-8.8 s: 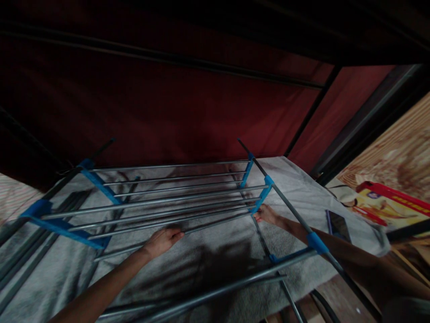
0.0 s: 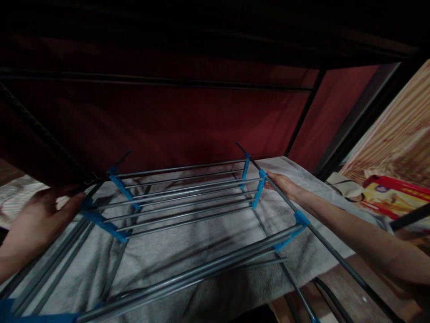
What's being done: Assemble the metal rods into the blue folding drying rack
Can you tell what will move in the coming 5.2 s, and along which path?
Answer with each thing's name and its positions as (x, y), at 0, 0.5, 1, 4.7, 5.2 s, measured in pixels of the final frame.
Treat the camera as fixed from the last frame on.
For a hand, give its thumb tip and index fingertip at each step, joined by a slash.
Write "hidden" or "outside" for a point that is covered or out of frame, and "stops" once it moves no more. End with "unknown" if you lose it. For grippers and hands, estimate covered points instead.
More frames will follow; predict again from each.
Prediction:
metal rack with blue connectors: (191, 229) (199, 224) (197, 221) (200, 233) (198, 241)
single metal rod: (190, 221) (190, 220) (188, 222) (197, 227) (197, 227)
right hand: (265, 175)/(264, 181) (256, 195)/(260, 194) (256, 192)/(257, 194) unknown

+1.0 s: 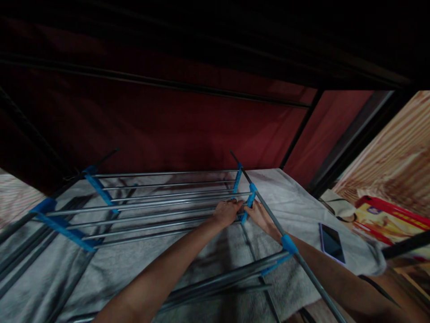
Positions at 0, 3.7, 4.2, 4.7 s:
metal rack with blue connectors: (178, 235) (179, 250) (175, 260) (152, 279)
single metal rod: (169, 234) (178, 242) stops
left hand: (237, 209)/(243, 206) (152, 224)/(149, 225) (130, 248)/(140, 231) outside

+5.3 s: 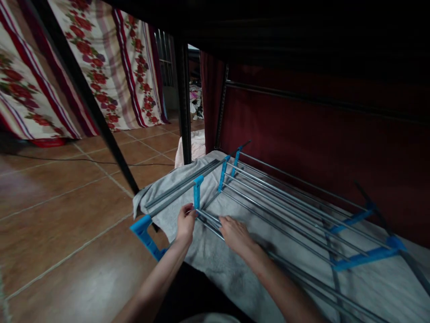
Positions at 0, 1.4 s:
bunch of metal rods: (272, 263) (264, 257)
left hand: (196, 210)/(193, 206) (200, 204)/(203, 202)
right hand: (222, 228)/(219, 224) (230, 210)/(222, 203)

